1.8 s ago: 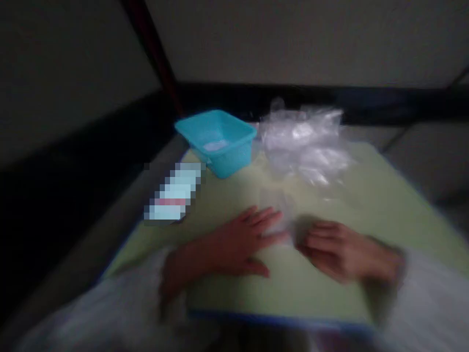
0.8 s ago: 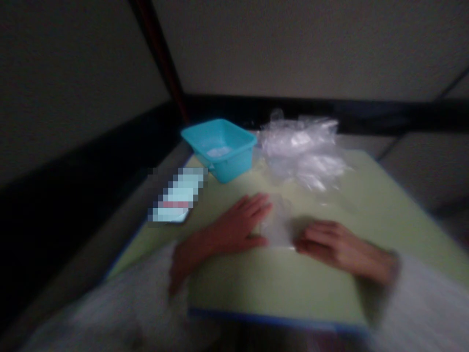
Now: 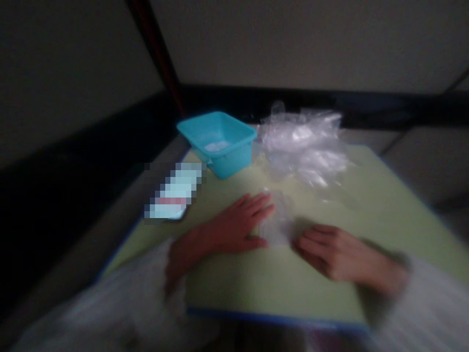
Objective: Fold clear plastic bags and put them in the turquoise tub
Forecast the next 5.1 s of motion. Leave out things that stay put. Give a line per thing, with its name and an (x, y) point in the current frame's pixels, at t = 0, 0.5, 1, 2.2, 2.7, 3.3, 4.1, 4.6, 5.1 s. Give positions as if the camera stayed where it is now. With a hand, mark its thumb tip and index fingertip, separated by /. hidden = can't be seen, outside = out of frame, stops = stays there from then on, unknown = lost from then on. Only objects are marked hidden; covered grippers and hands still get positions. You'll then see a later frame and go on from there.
left hand: (269, 249)/(276, 210) (269, 249)/(277, 211) (271, 257)/(273, 227) (268, 222)/(270, 219) (263, 223)/(257, 191) (266, 222)/(258, 189) (267, 235)/(278, 210) (270, 257)/(277, 215) (258, 270)/(280, 231)
right hand: (300, 251)/(301, 259) (297, 247)/(297, 251) (302, 239)/(293, 238) (297, 217)/(300, 224) (299, 205)/(300, 194) (277, 257)/(272, 210) (279, 257)/(274, 209) stops

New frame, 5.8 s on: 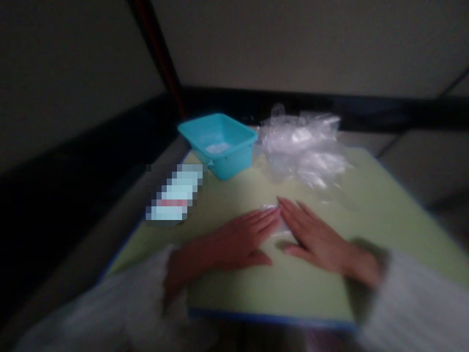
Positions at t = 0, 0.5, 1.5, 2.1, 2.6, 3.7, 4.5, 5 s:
left hand: (277, 270)/(286, 222) (267, 278)/(284, 232) (269, 274)/(285, 232) (269, 276)/(284, 231) (269, 278)/(284, 235) (259, 230)/(275, 223) (265, 221)/(264, 231) (267, 216)/(266, 221)
right hand: (283, 254)/(279, 208) (284, 253)/(280, 209) (282, 255)/(280, 209) (282, 249)/(281, 203) (285, 247)/(281, 207) (295, 234)/(292, 240) (303, 211)/(296, 202) (289, 217)/(285, 209)

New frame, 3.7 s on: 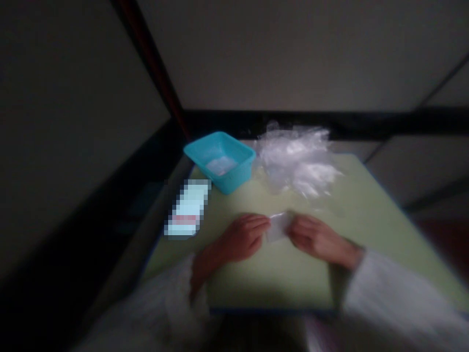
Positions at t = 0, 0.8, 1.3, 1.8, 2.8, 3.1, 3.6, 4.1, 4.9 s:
left hand: (261, 237)/(274, 229) (266, 228)/(265, 237) (267, 224)/(267, 227) (271, 230)/(275, 224) (274, 241)/(277, 223) (270, 238)/(275, 220) (271, 237)/(275, 219) (275, 241)/(277, 215) (274, 240)/(273, 208)
right hand: (292, 239)/(289, 244) (296, 221)/(292, 211) (286, 225)/(282, 217) (284, 228)/(280, 220) (283, 236)/(276, 215) (288, 224)/(286, 195) (283, 235)/(275, 222) stops

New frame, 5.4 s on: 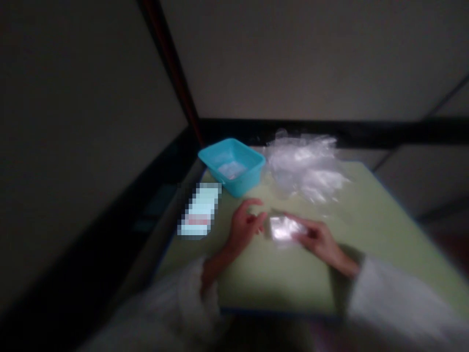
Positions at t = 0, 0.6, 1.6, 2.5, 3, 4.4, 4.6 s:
clear plastic bag: (287, 230) (263, 210) (270, 166) (276, 184) (271, 190) (268, 192) (268, 192)
turquoise plastic tub: (232, 166) (231, 166) (253, 173) (277, 189) (275, 189) stops
left hand: (266, 215)/(261, 205) (226, 177)/(222, 186) (245, 200)/(240, 207) (264, 213)/(252, 221) (264, 213)/(251, 221) stops
right hand: (292, 235)/(285, 217) (267, 213)/(261, 199) (274, 165)/(273, 150) (284, 171)/(280, 173) (278, 182)/(273, 185) (283, 199)/(271, 200) (281, 200)/(271, 199)

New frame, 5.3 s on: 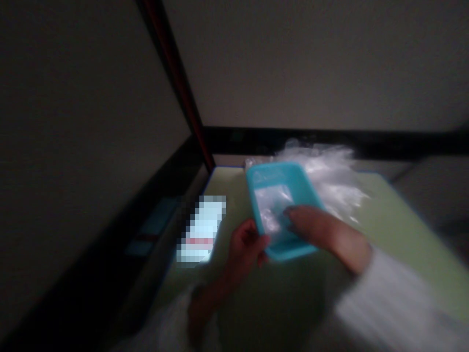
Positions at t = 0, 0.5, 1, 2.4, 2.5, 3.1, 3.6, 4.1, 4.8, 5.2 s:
clear plastic bag: (275, 208) (271, 204) (251, 195) (245, 188) stops
turquoise plastic tub: (285, 210) (279, 205) (252, 189) (246, 184) stops
clear plastic bag: hidden hidden hidden (333, 199) (333, 200) (303, 222) (292, 263) (293, 262) (303, 277) (307, 283)
left hand: (272, 236)/(260, 241) (267, 229)/(257, 235) (243, 207)/(237, 212) (259, 220)/(256, 229) (259, 221)/(256, 229) (263, 225)/(260, 233) (266, 235)/(271, 230) (268, 239)/(271, 222) (278, 244)/(275, 225) unknown
right hand: (291, 224)/(286, 223) (291, 219)/(284, 219) (281, 211)/(268, 207) (314, 226)/(313, 209) (312, 228)/(310, 210) (305, 260)/(292, 239) (315, 236)/(312, 226) (316, 238)/(320, 243) (329, 246)/(331, 249) (328, 244)/(327, 246)

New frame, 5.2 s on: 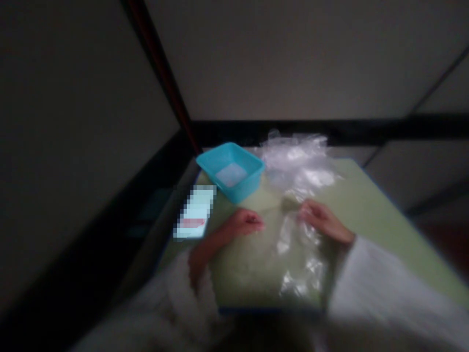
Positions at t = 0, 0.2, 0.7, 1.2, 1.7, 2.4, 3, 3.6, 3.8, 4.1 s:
clear plastic bag: (286, 248) (275, 246) (278, 235) (282, 196) (285, 226) (281, 239) (281, 246) stops
right hand: (301, 213)/(303, 218) (301, 216)/(305, 217) (307, 203)/(312, 206) (321, 209)/(322, 211) (332, 255)/(324, 252) (307, 222)/(302, 224) (306, 220)/(299, 220) (283, 235)/(274, 211) (283, 237)/(277, 208) (290, 235)/(283, 207)

